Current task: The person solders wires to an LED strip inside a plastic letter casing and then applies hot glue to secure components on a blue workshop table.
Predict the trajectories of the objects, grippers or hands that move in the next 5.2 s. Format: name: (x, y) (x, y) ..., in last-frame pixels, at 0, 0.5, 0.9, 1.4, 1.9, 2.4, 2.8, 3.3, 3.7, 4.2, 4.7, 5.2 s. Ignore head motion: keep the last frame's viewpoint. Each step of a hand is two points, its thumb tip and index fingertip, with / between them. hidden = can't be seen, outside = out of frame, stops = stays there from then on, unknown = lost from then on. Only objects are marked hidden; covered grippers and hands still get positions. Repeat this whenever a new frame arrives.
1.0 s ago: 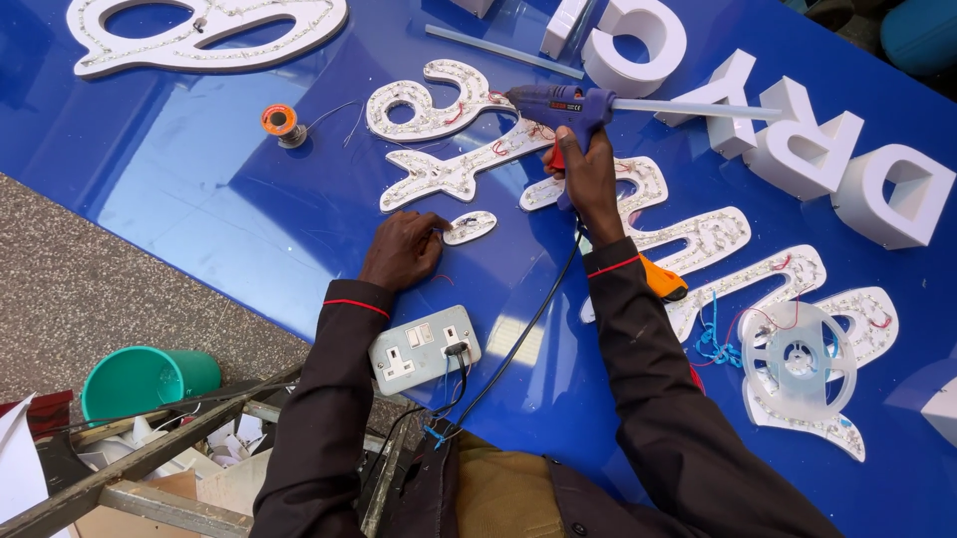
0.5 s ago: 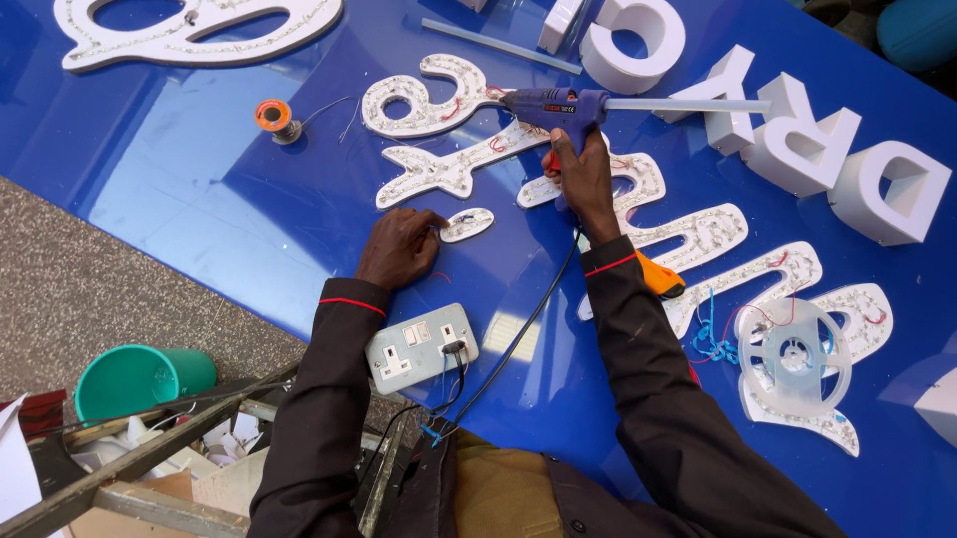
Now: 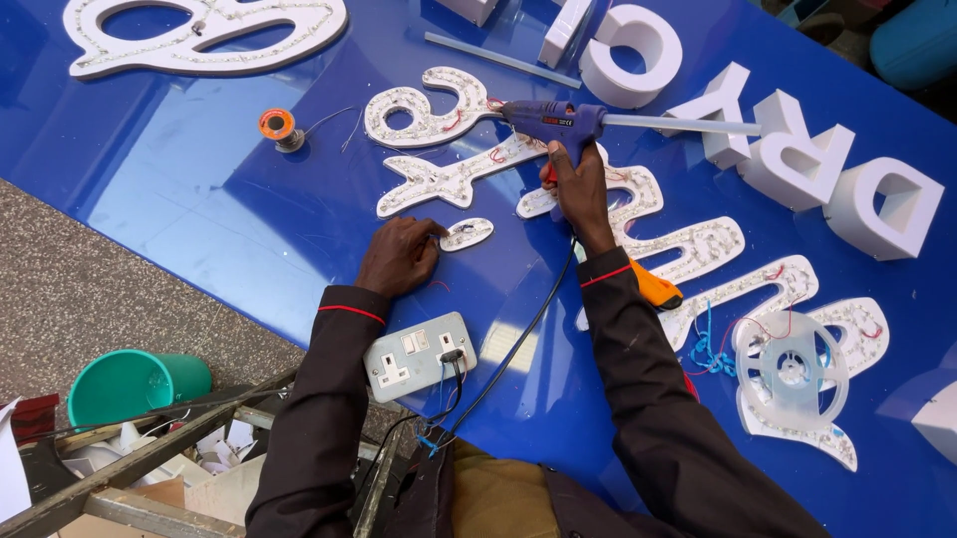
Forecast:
blue hot glue gun: (567, 126) (562, 125) (561, 127) (566, 128) (578, 132) (587, 128) (591, 133) (610, 126) (602, 127) (598, 134) (605, 144) (610, 147)
right hand: (557, 139)/(556, 150) (556, 136)/(554, 145) (553, 139)/(550, 150) (555, 142)/(553, 151) (566, 144)/(564, 150) (577, 140)/(575, 145) (582, 147)/(579, 150) (596, 138)/(593, 142) (590, 143)/(588, 149) (586, 153)/(588, 154) (594, 160)/(593, 165) (596, 165)/(596, 170)

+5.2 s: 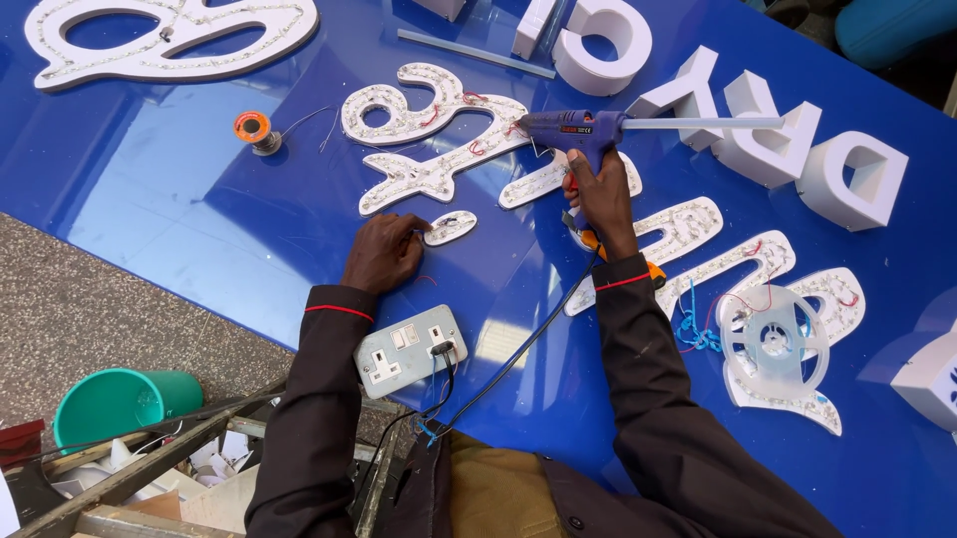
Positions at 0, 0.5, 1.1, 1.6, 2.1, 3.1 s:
blue hot glue gun: (588, 131) (602, 147) (621, 154) (618, 151) (629, 158) (657, 163)
left hand: (416, 238)/(427, 233) (416, 239)/(427, 233) (415, 234)/(425, 227) (413, 231)/(422, 222) (417, 234)/(427, 227) (402, 232)/(405, 227)
right hand: (574, 150)/(576, 156) (590, 161)/(587, 167) (609, 165)/(599, 170) (610, 163)/(599, 166) (621, 167)/(607, 167) (656, 184)/(619, 180)

